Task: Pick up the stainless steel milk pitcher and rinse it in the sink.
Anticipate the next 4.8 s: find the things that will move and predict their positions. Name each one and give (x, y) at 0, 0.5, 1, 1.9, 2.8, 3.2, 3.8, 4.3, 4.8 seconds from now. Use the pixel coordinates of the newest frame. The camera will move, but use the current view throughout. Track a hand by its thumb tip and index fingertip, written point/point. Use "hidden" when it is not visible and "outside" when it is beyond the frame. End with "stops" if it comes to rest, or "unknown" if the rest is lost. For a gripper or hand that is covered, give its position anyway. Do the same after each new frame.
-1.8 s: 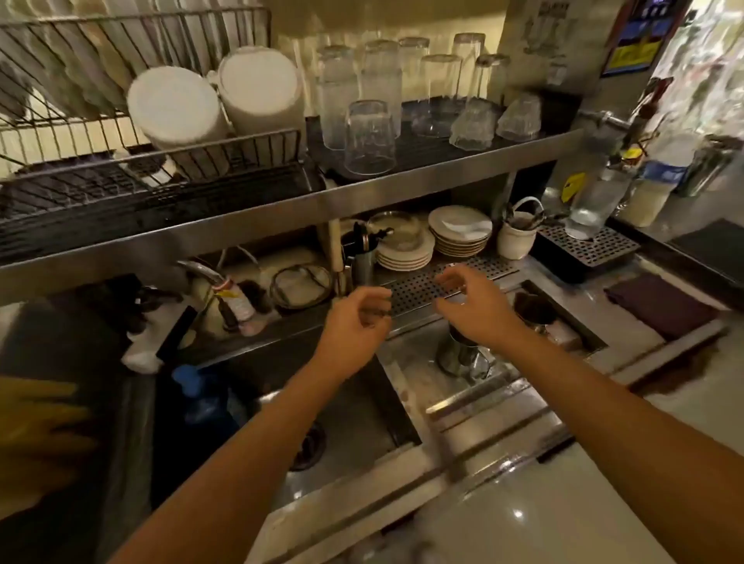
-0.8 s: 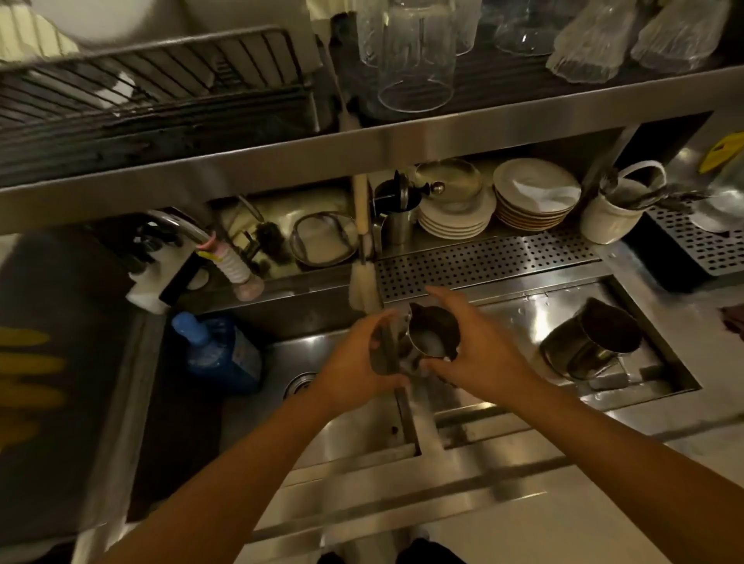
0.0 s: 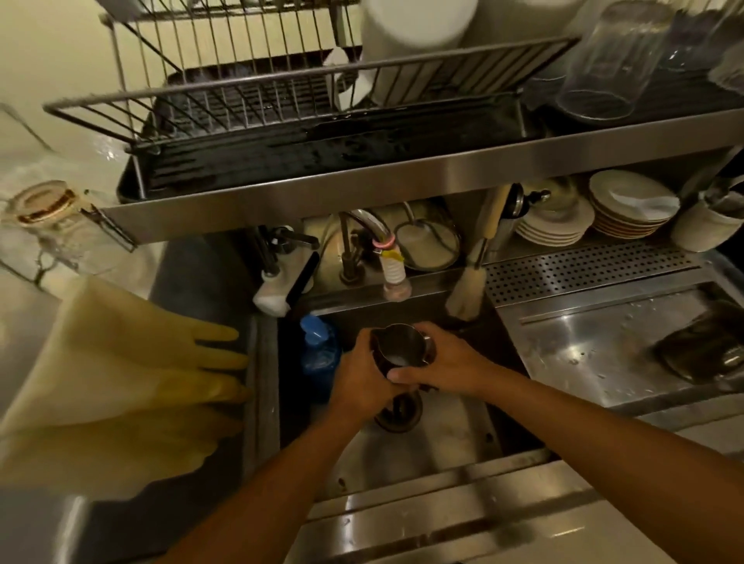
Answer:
small stainless steel milk pitcher: (399, 352) (404, 328) (399, 317) (401, 321) (413, 323) (405, 327) (396, 321) (409, 330) (402, 330)
left hand: (420, 388)/(388, 338) (344, 296)/(343, 269) (333, 275)/(321, 234) (328, 286)/(315, 249) (318, 263)/(285, 247) (324, 282)/(324, 277) (412, 350)/(388, 302) (386, 335)/(368, 289) (358, 334)/(359, 315)
right hand: (389, 380)/(400, 334) (391, 351)/(405, 319) (387, 332)/(400, 305) (385, 335)/(401, 304) (395, 335)/(411, 305) (390, 342)/(402, 308) (406, 331)/(411, 307) (421, 317)/(423, 339) (424, 324)/(422, 334)

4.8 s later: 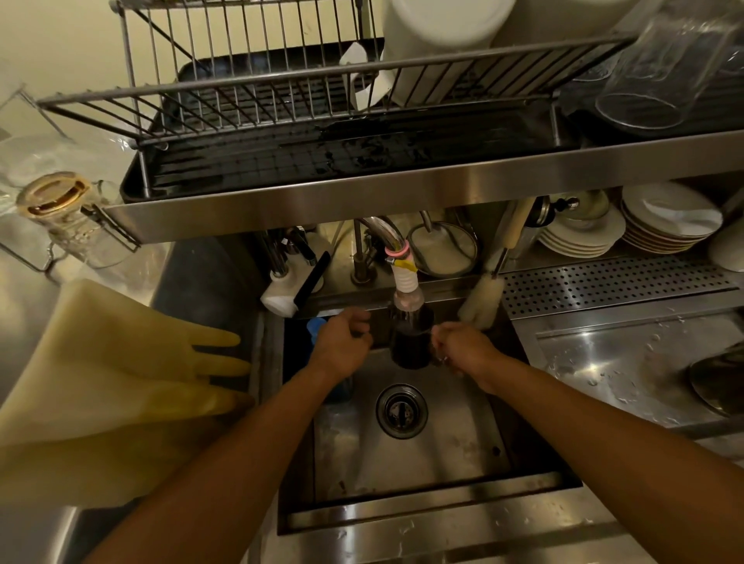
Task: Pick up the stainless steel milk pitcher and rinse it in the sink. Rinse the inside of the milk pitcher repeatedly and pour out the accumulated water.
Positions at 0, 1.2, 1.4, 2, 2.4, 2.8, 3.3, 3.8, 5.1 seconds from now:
small stainless steel milk pitcher: (410, 340) (417, 340) (413, 339) (403, 351) (401, 346) (404, 359) (404, 359) (408, 353) (410, 344)
left hand: (366, 339)/(368, 319) (387, 358)/(380, 327) (383, 353)/(374, 330) (388, 348)/(383, 331) (379, 327)/(379, 331) (379, 352)/(385, 356) (379, 362)/(379, 357) (392, 364)/(379, 342) (369, 310)/(356, 288)
right hand: (435, 333)/(432, 345) (441, 340)/(441, 360) (430, 345)/(430, 363) (423, 343)/(424, 361) (420, 348)/(418, 364) (409, 388)/(401, 370) (421, 384)/(411, 368) (422, 348)/(422, 358) (421, 324)/(429, 347)

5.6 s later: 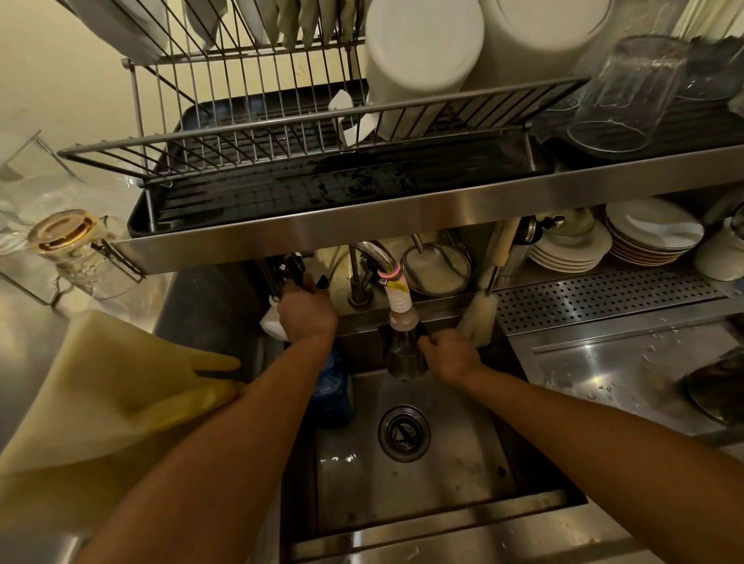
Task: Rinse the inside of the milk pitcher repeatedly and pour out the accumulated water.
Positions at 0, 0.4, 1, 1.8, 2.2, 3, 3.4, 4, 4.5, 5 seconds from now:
small stainless steel milk pitcher: (405, 351) (401, 351) (406, 360) (407, 361) (397, 361) (397, 382) (408, 347) (404, 353) (393, 350) (412, 363)
left hand: (318, 289)/(307, 287) (312, 291)/(305, 285) (315, 283)/(316, 277) (400, 375)/(388, 335) (384, 376)/(376, 347) (377, 384)/(376, 372) (408, 327)/(404, 331) (413, 334)/(399, 336) (421, 359)/(384, 324) (430, 328)/(393, 314)
right hand: (419, 337)/(425, 360) (421, 331)/(423, 355) (420, 340)/(429, 364) (428, 366)/(428, 379) (416, 368)/(413, 378) (446, 412)/(437, 403) (431, 391)/(421, 381) (426, 383)/(420, 379) (456, 401)/(437, 382) (455, 391)/(448, 380)

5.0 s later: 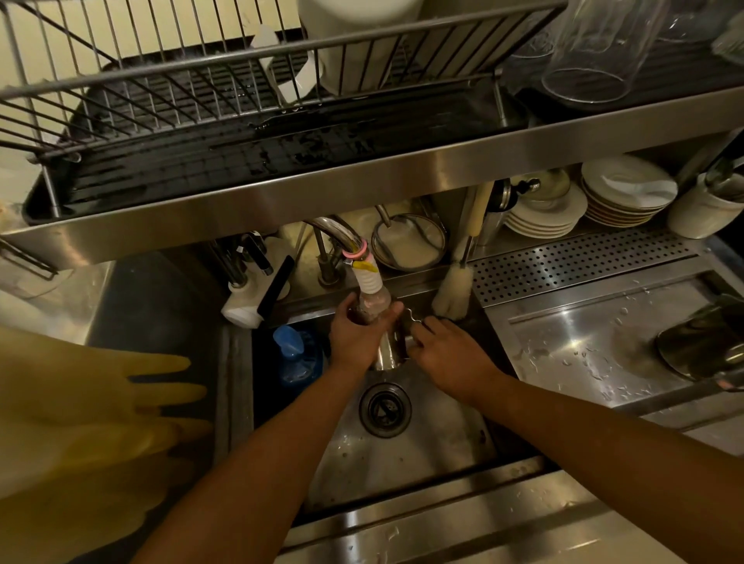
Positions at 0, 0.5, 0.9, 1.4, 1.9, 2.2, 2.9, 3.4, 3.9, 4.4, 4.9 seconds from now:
small stainless steel milk pitcher: (386, 343) (376, 337) (384, 342) (385, 337) (373, 324) (384, 335) (376, 331) (383, 338) (382, 340) (372, 334) (379, 333)
left hand: (402, 306)/(365, 293) (354, 316)/(350, 304) (355, 329)/(350, 318) (388, 364)/(374, 314) (373, 328)/(351, 299) (390, 350)/(363, 307) (398, 360)/(369, 318) (308, 280)/(286, 279) (273, 269)/(268, 273) (268, 274)/(263, 276) (274, 254)/(282, 276)
right hand: (432, 368)/(424, 357) (396, 366)/(397, 361) (403, 335)/(404, 347) (420, 321)/(424, 333) (412, 312)/(419, 321) (415, 312)/(424, 329) (398, 321)/(405, 343) (391, 315)/(397, 326) (393, 319)/(395, 338) stops

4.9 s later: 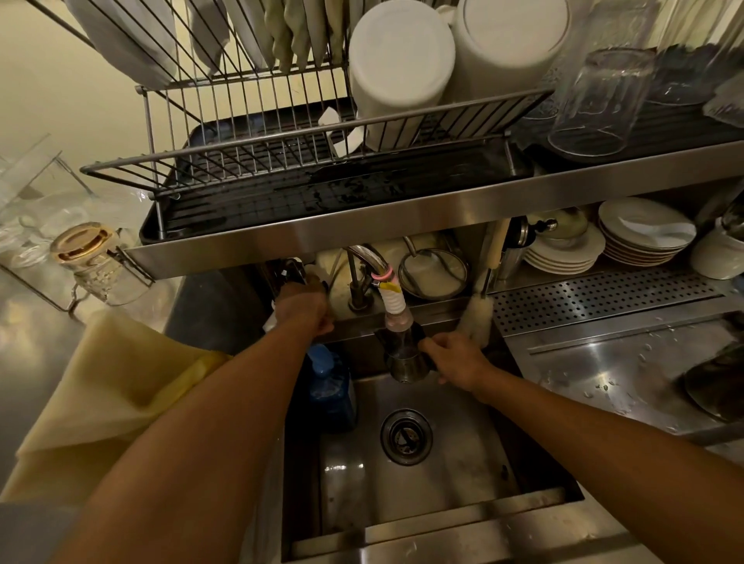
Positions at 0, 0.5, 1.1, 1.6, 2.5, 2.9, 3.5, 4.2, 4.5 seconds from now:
small stainless steel milk pitcher: (403, 352) (415, 355) (420, 411) (421, 417) (414, 432) (433, 424) (429, 407) (412, 352) (408, 347)
dark metal faucet lever: (296, 273) (306, 267) stops
left hand: (313, 278)/(319, 298) (319, 266)/(352, 285) (373, 374)/(384, 373) (434, 447)/(416, 395) (417, 473)/(406, 410) (438, 457)/(423, 408) (445, 425)/(411, 399) (328, 256)/(339, 264) (317, 262)/(331, 263)
right hand: (419, 339)/(423, 359) (431, 345)/(436, 368) (448, 408)/(443, 415) (432, 415)/(436, 433) (433, 431)/(436, 447) (463, 414)/(459, 421) (466, 404)/(458, 417) (435, 334)/(431, 345) (434, 331)/(427, 340)

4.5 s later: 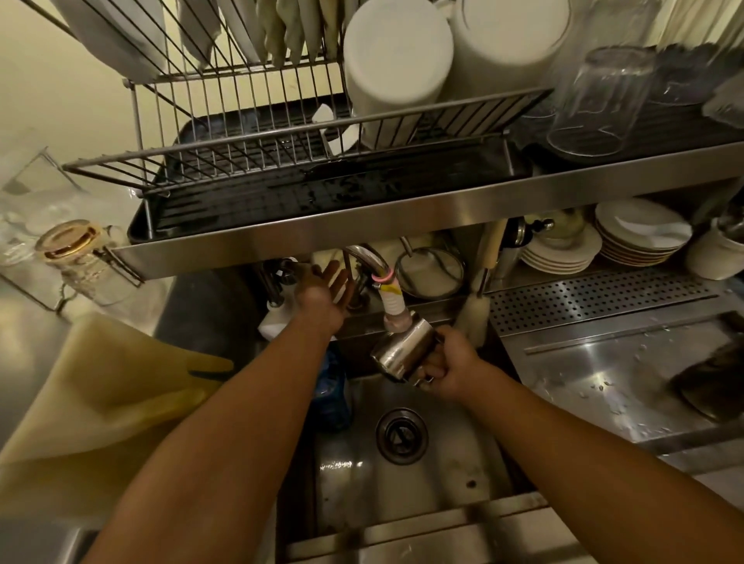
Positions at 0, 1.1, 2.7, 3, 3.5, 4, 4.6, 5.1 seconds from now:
small stainless steel milk pitcher: (405, 348) (395, 331) (399, 350) (404, 352) (404, 348) (413, 345) (387, 358) (391, 357)
dark metal faucet lever: (301, 269) (292, 273) (290, 275) stops
left hand: (312, 261)/(327, 262) (294, 280)/(319, 282) (310, 305)/(302, 300) (322, 304)/(325, 304) (381, 345)/(387, 344) (398, 333)/(394, 329) (353, 345)/(362, 337) (322, 299)/(294, 295)
right hand: (430, 331)/(423, 341) (425, 320)/(410, 329) (414, 336)/(414, 364) (410, 332)/(412, 354) (414, 338)/(426, 364) (425, 334)/(438, 357) (404, 344)/(408, 367) (410, 334)/(411, 357)

